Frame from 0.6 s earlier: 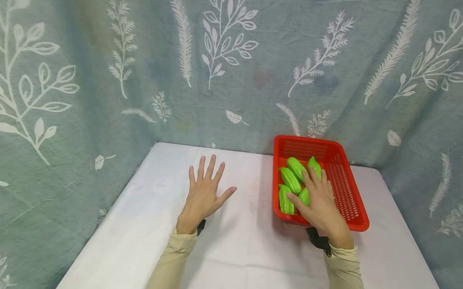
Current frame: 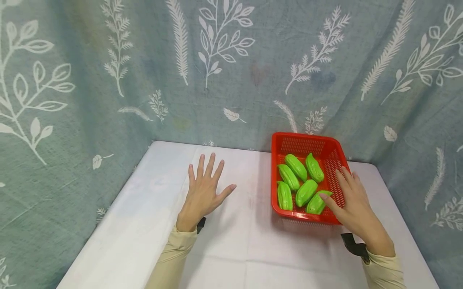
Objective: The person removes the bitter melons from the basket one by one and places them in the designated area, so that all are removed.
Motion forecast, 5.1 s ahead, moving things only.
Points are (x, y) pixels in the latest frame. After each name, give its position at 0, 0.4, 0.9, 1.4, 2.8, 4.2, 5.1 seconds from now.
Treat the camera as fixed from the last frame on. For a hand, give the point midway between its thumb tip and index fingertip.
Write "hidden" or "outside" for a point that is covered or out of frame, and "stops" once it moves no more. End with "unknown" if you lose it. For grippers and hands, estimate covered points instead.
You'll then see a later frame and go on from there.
left hand: (220, 173) (222, 174) (224, 176) (229, 174) (287, 153) (301, 183) (299, 189)
right hand: (319, 182) (336, 183) (336, 187) (335, 190) stops

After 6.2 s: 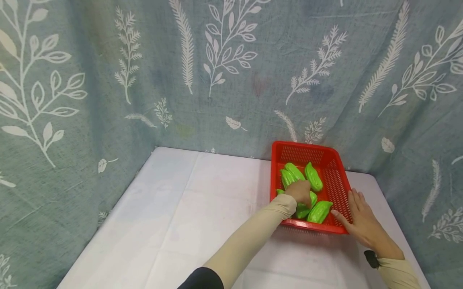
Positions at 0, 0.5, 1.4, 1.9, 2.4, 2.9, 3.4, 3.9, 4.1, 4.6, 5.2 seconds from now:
green bitter melon: (306, 205) (309, 201) (312, 191) (308, 183) (302, 179) (290, 175) (276, 173) (266, 174) (263, 176) (258, 182) (257, 189)
left hand: (300, 202) (298, 198) (302, 186) (296, 178) (291, 174) (279, 170) (265, 168) (254, 170) (251, 172) (246, 179) (244, 185)

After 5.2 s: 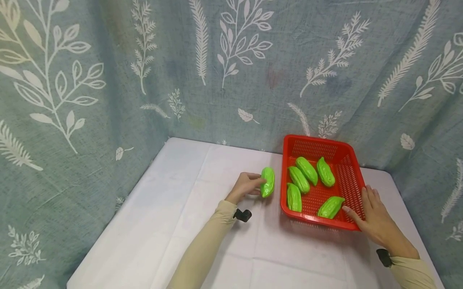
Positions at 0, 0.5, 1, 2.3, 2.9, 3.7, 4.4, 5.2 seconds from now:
left hand: (255, 178) (256, 182) (257, 183) (256, 183) (249, 175) (269, 157) (302, 158) (315, 178)

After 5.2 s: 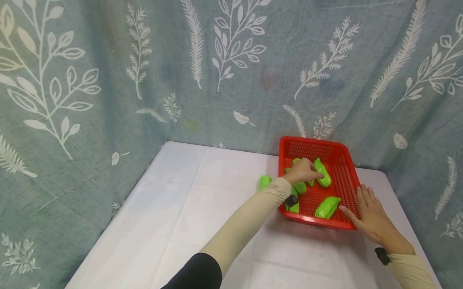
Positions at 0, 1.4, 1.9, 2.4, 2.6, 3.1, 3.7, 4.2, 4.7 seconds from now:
green bitter melon: (327, 208) (327, 209) (326, 209) (324, 205) (325, 201) (322, 193) (316, 179) (305, 175) (296, 173)
left hand: (311, 178) (315, 204) (314, 211) (312, 205) (311, 201) (309, 193) (305, 180) (293, 176) (284, 173)

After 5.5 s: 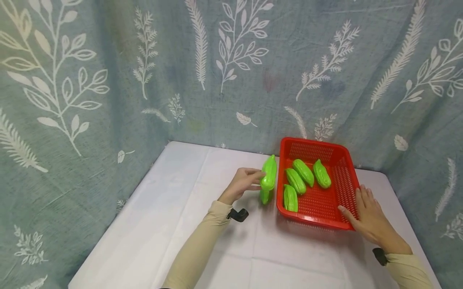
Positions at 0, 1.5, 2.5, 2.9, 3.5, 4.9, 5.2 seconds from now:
green bitter melon: (268, 174) (250, 185) (252, 186) stops
left hand: (256, 173) (238, 184) (240, 183) (241, 184) (242, 184) (233, 177) (233, 173)

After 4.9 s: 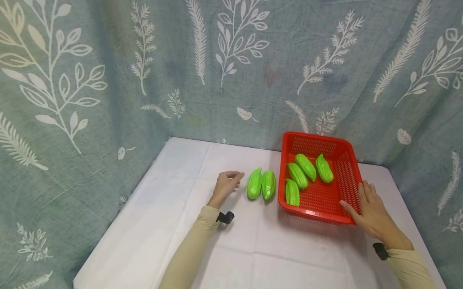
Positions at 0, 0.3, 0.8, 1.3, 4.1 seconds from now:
left hand: (234, 173) (233, 169) (241, 159) (257, 149) (294, 174)

